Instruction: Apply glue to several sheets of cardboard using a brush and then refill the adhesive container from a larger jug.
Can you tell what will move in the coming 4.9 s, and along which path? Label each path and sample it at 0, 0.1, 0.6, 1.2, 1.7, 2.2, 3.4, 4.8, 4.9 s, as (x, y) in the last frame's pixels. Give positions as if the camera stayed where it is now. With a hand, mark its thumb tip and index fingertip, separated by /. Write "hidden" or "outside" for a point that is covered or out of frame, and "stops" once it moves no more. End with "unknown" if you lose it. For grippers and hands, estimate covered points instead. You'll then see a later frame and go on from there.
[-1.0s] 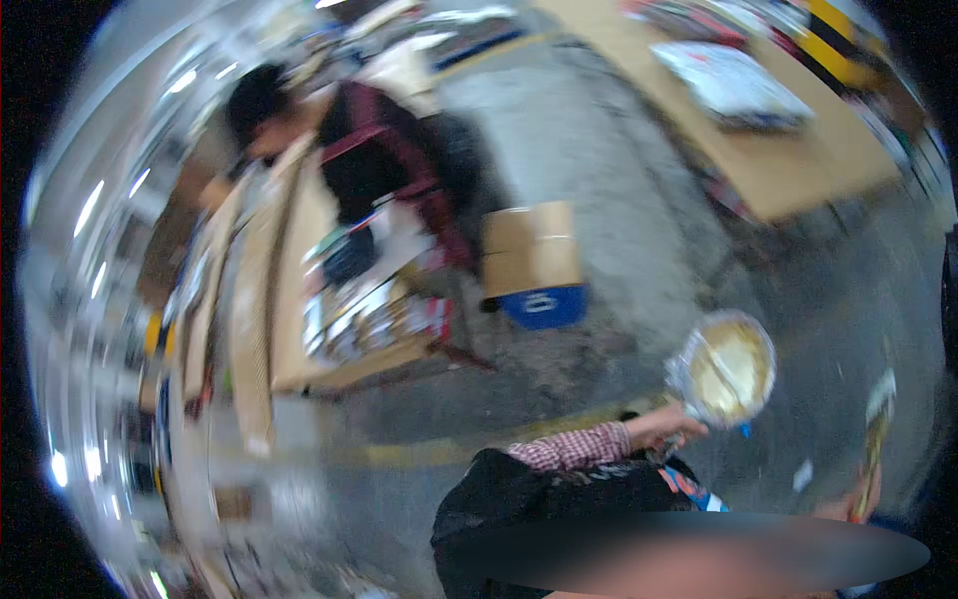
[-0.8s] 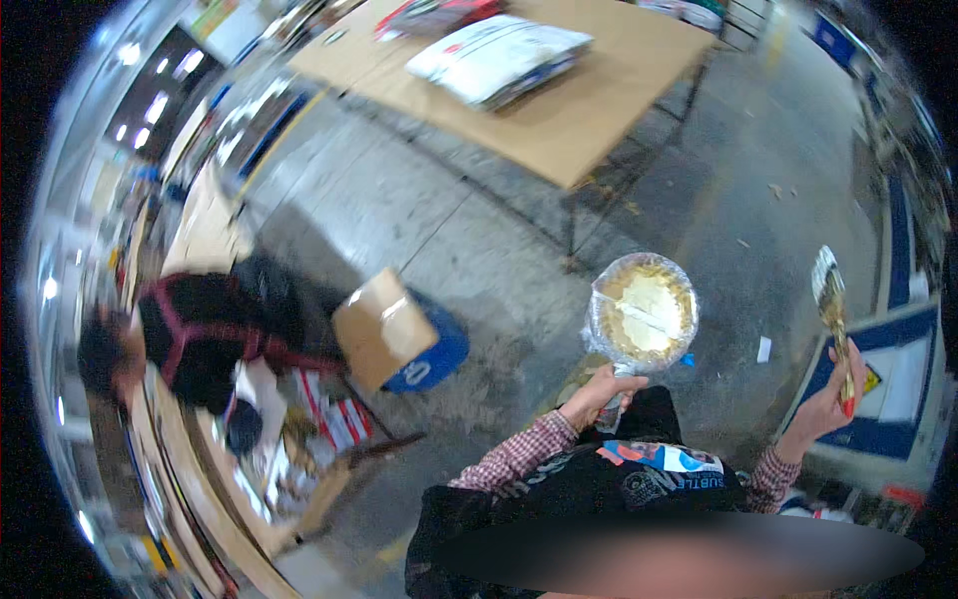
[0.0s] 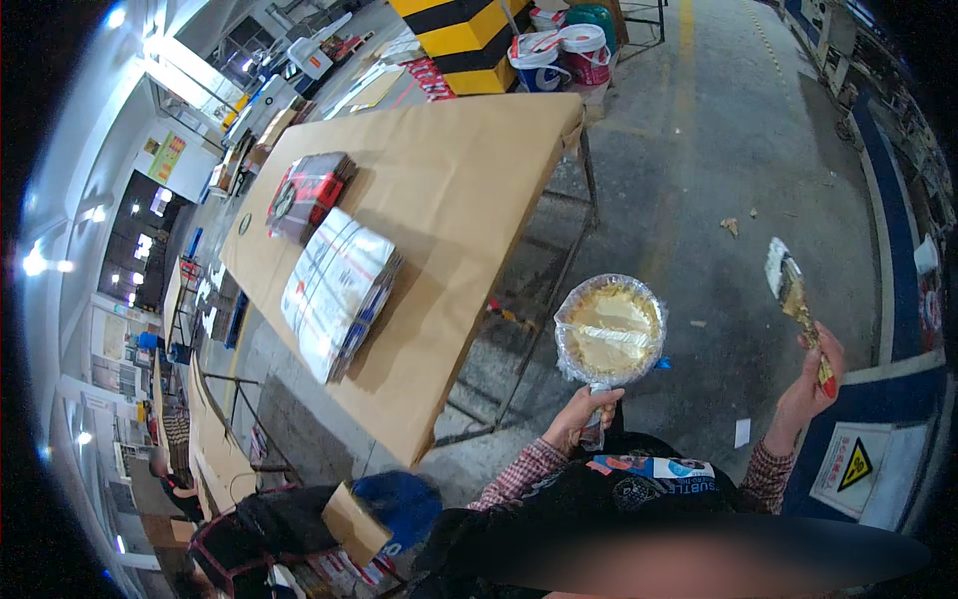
plastic-lined glue scoop: (611, 331) (623, 295) (669, 142) (621, 78) (597, 47) (599, 50) (619, 23) (642, 32) (641, 31)
glue brush with red-tipped handle: (801, 311) (790, 261) (803, 131) (682, 18) (639, 9) (557, 28) (540, 60) hidden hidden
left hand: (621, 391)/(612, 400) (635, 349)/(627, 358) (682, 173)/(678, 183) (642, 89)/(644, 94) (622, 52)/(623, 53) (625, 43)/(627, 45) (632, 11)/(634, 12) (644, 12)/(646, 14) (643, 10)/(645, 11)
right hand: (819, 350)/(822, 332) (813, 297)/(813, 278) (817, 143)/(818, 134) (698, 16)/(696, 15) (647, 1)/(647, 4) (558, 17)/(559, 21) (612, 34)/(601, 34) (588, 24)/(581, 25) (590, 22)/(583, 23)

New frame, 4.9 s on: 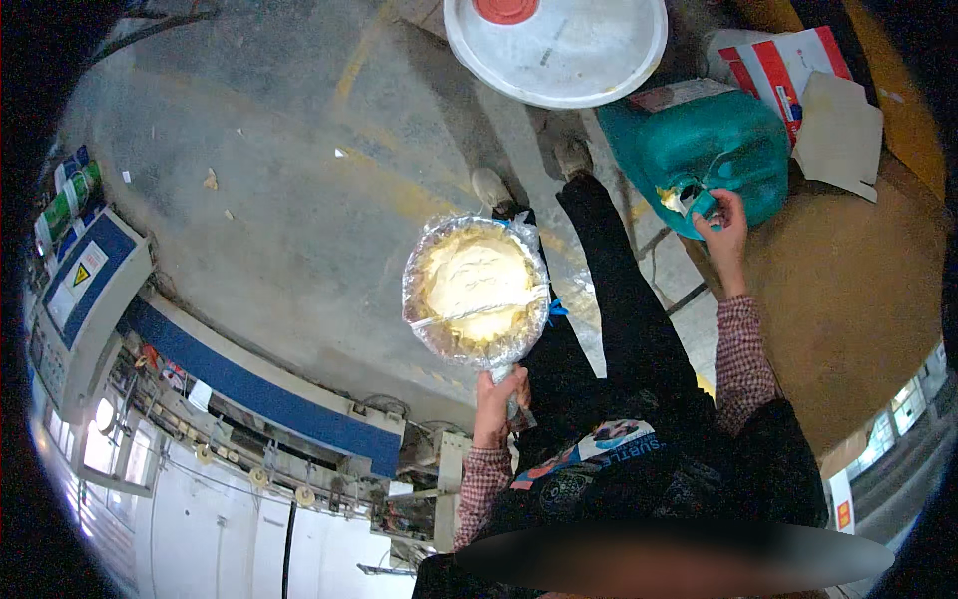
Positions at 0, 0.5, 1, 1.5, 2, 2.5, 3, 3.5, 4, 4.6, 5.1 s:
plastic-lined glue scoop: (476, 291) (492, 240) (499, 201) (511, 192) (515, 209) (523, 203) (522, 188) (523, 189) (498, 204) stops
large green plastic jug: (704, 154) (704, 154) (704, 154) (704, 154) (704, 154) (705, 165) (686, 216) (672, 234) (632, 215) (637, 210) (646, 212)
green jug cap: (705, 207) (698, 235) (703, 239) (770, 282) (517, 52) (635, 113) stops
left hand: (520, 368)/(515, 369) (524, 313)/(522, 312) (533, 250)/(529, 244) (535, 244)/(531, 240) (540, 259)/(536, 251) (530, 258)/(526, 247) (515, 234)/(510, 217) (511, 233)/(506, 212) (568, 246)/(567, 231) (581, 226)/(589, 224) (587, 242)/(575, 231)
right hand: (693, 215)/(708, 195) (688, 246)/(712, 228) (703, 252)/(731, 241) (751, 280)/(796, 250) (585, 37)/outside (760, 207)/(768, 186) (684, 265)/(702, 258) (644, 271)/(651, 260) (587, 243)/(588, 230) (577, 241)/(566, 217) (579, 305)/(559, 287)

